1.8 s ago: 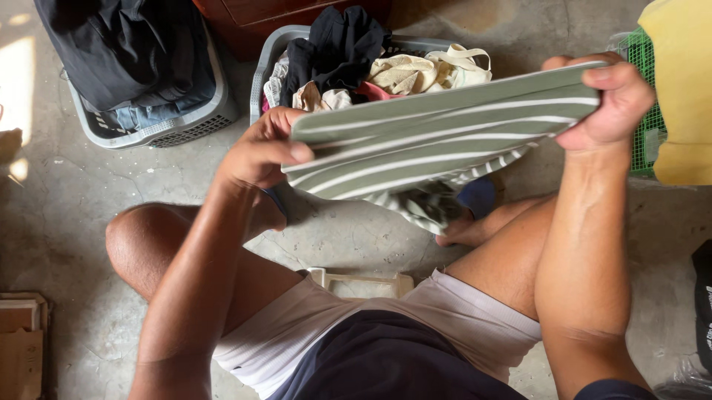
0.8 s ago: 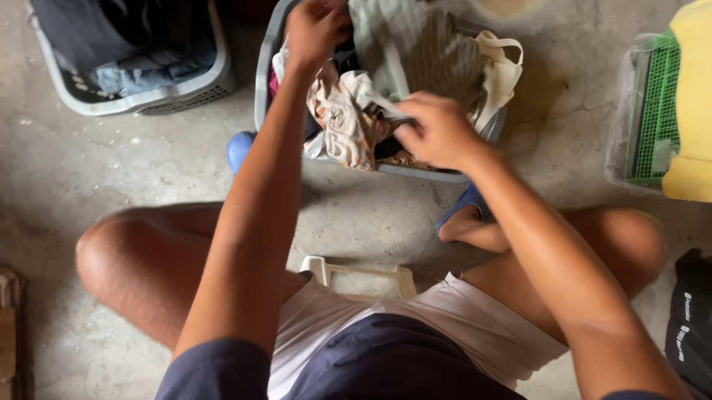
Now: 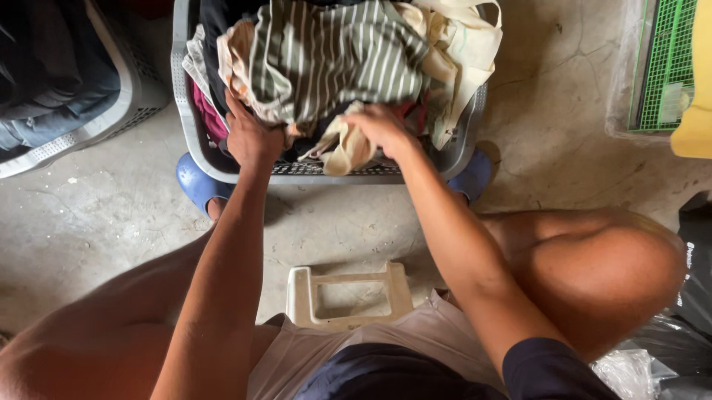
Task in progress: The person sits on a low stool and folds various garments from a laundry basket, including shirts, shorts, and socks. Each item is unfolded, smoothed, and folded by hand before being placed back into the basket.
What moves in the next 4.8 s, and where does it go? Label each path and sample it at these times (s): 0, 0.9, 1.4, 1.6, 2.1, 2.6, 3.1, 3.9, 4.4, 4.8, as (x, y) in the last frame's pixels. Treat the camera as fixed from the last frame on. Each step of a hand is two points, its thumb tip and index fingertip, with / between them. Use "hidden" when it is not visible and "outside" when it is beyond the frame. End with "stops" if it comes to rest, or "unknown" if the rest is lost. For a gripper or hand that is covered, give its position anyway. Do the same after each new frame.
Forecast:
light grey pinstriped shirt: hidden (379, 153) (393, 142) (395, 138) (479, 209) (546, 200) (501, 143) (412, 237) (388, 256) (384, 234)
beige and orange patterned garment: (239, 67) (252, 41) (247, 55) (237, 63) (215, 64) (267, 185) stops
left hand: (286, 129)/(220, 82) (301, 93)/(257, 69) (292, 108)/(259, 93) (285, 114)/(251, 92) (264, 115)/(234, 100) (487, 220)/(460, 121) outside (56, 236)/(109, 233) (493, 357)/(479, 357) (237, 184)/(275, 175)
right hand: (338, 117)/(342, 126) (384, 155)/(391, 146) (420, 145)/(431, 150) (424, 136)/(440, 151) (637, 219)/(643, 250) outside outside (550, 239)/(606, 144) (366, 230)/(374, 210) (399, 216)/(384, 209)

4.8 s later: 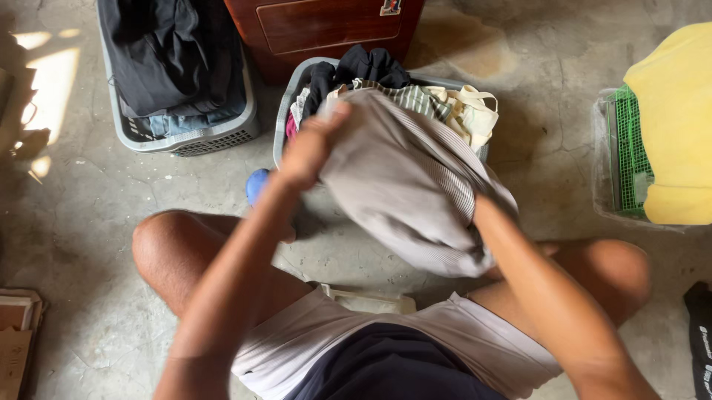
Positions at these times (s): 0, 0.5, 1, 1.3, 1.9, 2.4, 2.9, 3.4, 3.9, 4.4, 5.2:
light grey pinstriped shirt: (412, 183) (488, 96) hidden hidden (409, 57) (355, 73) (564, 141) (460, 174) (554, 113) (425, 135) (421, 42)
left hand: (337, 111)/(349, 132) (384, 127)/(364, 98) (349, 220)/(347, 192) (413, 123)/(426, 113) outside outside (464, 38)/(469, 69) (414, 122)/(425, 117) (284, 104)/(287, 96) (250, 148)/(278, 147) unknown
right hand: (423, 177)/(413, 176) (531, 85)/(520, 2) outside (508, 102)/outside (536, 74)/outside (464, 128)/(467, 122) (506, 32)/(505, 29) (411, 189)/(404, 176) (694, 57)/outside (565, 133)/(573, 97) (544, 82)/(549, 85)

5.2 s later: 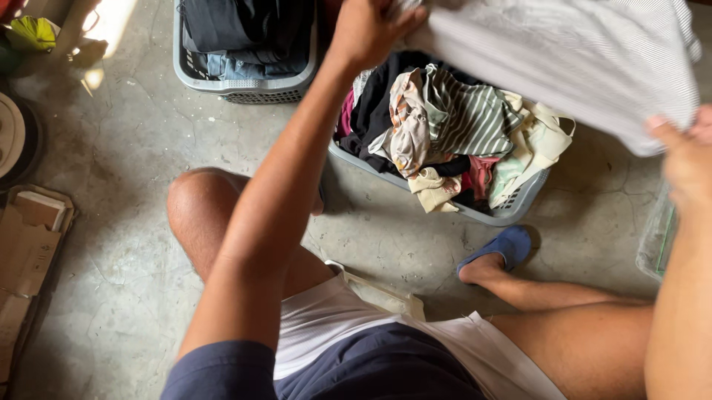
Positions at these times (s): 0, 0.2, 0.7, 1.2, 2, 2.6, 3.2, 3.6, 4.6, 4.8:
light grey pinstriped shirt: (556, 56) (460, 69) (405, 34) (441, 72) (575, 224) stops
magenta T-shirt: (346, 114) (346, 114) (346, 114) (384, 111) (458, 82) (495, 82) (505, 91) (465, 104) (475, 201) (581, 70)
black drawstring shorts: hidden hidden (376, 137) (399, 166) stops
right hand: (650, 123)/(653, 127) (542, 168)/(556, 153) (392, 114)/(438, 74) (439, 141)/(466, 131) (518, 104)/(520, 97) (683, 41)/(701, 48) (438, 202)/(461, 175) (652, 175)/(681, 155) (670, 159)/(654, 153) outside

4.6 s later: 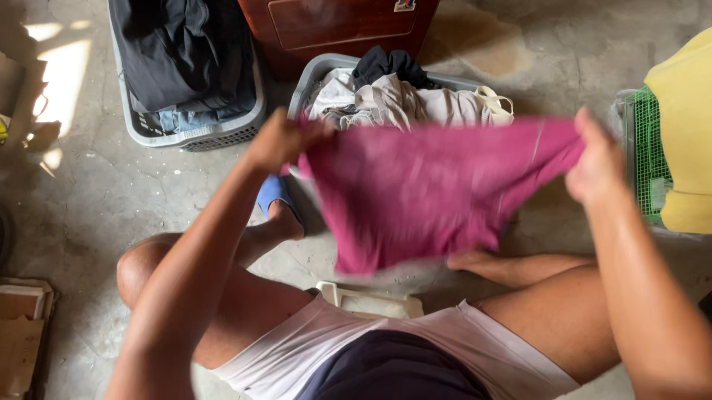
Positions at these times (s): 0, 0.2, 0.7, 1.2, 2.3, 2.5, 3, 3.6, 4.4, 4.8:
light grey pinstriped shirt: (423, 107) (423, 107) (400, 99) (394, 97) (441, 95) (446, 99) (388, 87) stops
magenta T-shirt: (423, 189) (472, 55) (434, 92) (452, 80) (483, 75) (491, 83) (461, 122) stops
black drawstring shorts: (361, 175) (361, 175) (361, 175) (361, 175) (348, 178) (334, 158) (342, 68) (343, 66) (372, 95) (420, 132)
left hand: (325, 128)/(316, 139) (364, 12)/(366, 24) (385, 128)/(370, 142) (429, 153)/(401, 125) (344, 164)/(326, 154) (318, 135)/(320, 134) outside outside (260, 35)/outside (247, 74)/(273, 51)
right hand: (588, 113)/(575, 111) (649, 38)/(655, 34) (419, 163)/(437, 108) (507, 83)/(485, 86) (479, 87)/(464, 94) (482, 93)/(468, 98) (356, 126)/(360, 117) (353, 147)/(349, 146) (448, 95)/(475, 59) (502, 100)/(515, 54)

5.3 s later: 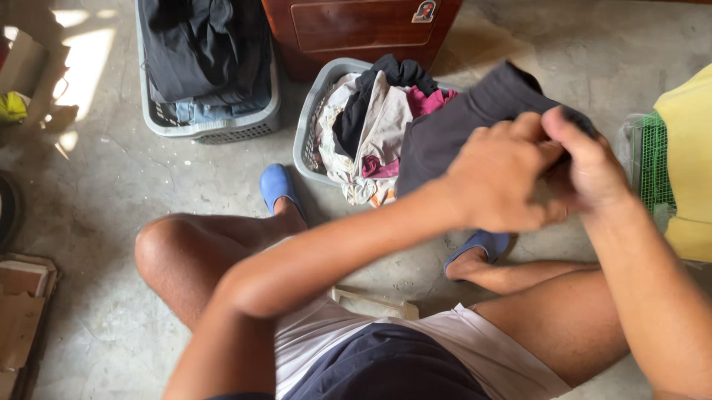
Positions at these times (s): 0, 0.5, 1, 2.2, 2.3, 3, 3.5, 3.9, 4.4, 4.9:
light grey pinstriped shirt: (384, 122) (386, 122) (383, 89) (479, 110) (406, 163) (389, 165) (377, 167) stops
magenta T-shirt: (428, 102) (428, 102) (428, 102) (466, 130) (399, 129) (374, 140) (352, 151) stops
black drawstring shorts: (478, 122) (552, 100) (456, 132) (499, 154) (455, 133) (393, 119) (347, 109) stops
black elastic-waist shorts: (378, 89) (378, 89) (378, 89) hidden hidden (353, 163) (442, 95) (459, 135) (456, 93) (452, 123)
left hand: (566, 199)/(566, 137) (371, 153)/(351, 157) (390, 161)/(386, 159) unknown
right hand: (580, 100)/(548, 108) (579, 61)/(593, 39) (362, 146)/(402, 113) (498, 70)/(501, 68) (417, 88)/(434, 75) (425, 130)/(409, 109) (517, 77)/(513, 54) (570, 111)/(550, 93) (518, 66)/(515, 58) (474, 108)/(471, 110)

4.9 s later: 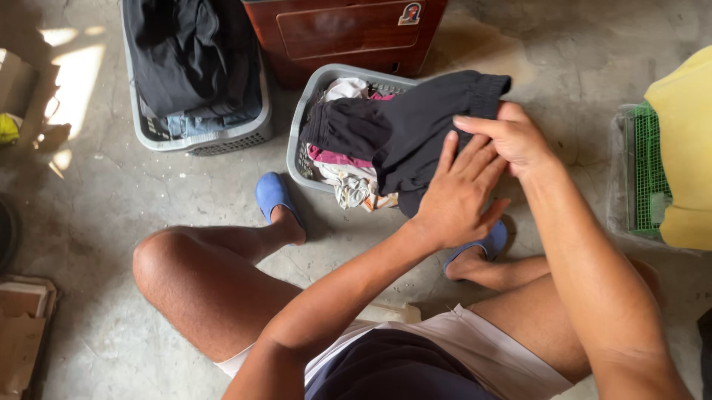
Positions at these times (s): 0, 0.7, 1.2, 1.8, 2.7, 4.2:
green shirt with white stripes: hidden hidden hidden (432, 84) (404, 116) (484, 133)
light grey pinstriped shirt: (350, 172) (350, 172) hidden hidden (375, 150) hidden
magenta T-shirt: (337, 158) (337, 158) (337, 158) (431, 60) (372, 78) (340, 139)
black elastic-waist shorts: (439, 128) (400, 104) (413, 127) (366, 96) hidden (380, 96)
coral pink garment: hidden hidden hidden (423, 125) (453, 155) hidden
left hand: (503, 197)/(508, 150) (355, 123)/(342, 99) (434, 168)/(420, 130) (400, 116)/(395, 123) (366, 124)/(371, 128) (460, 135)/(455, 121)
right hand: (461, 112)/(459, 113) (463, 104)/(471, 99) (455, 148)/(456, 166) (380, 146)/(393, 123) (459, 159)/(462, 161) (544, 119)/(533, 124)

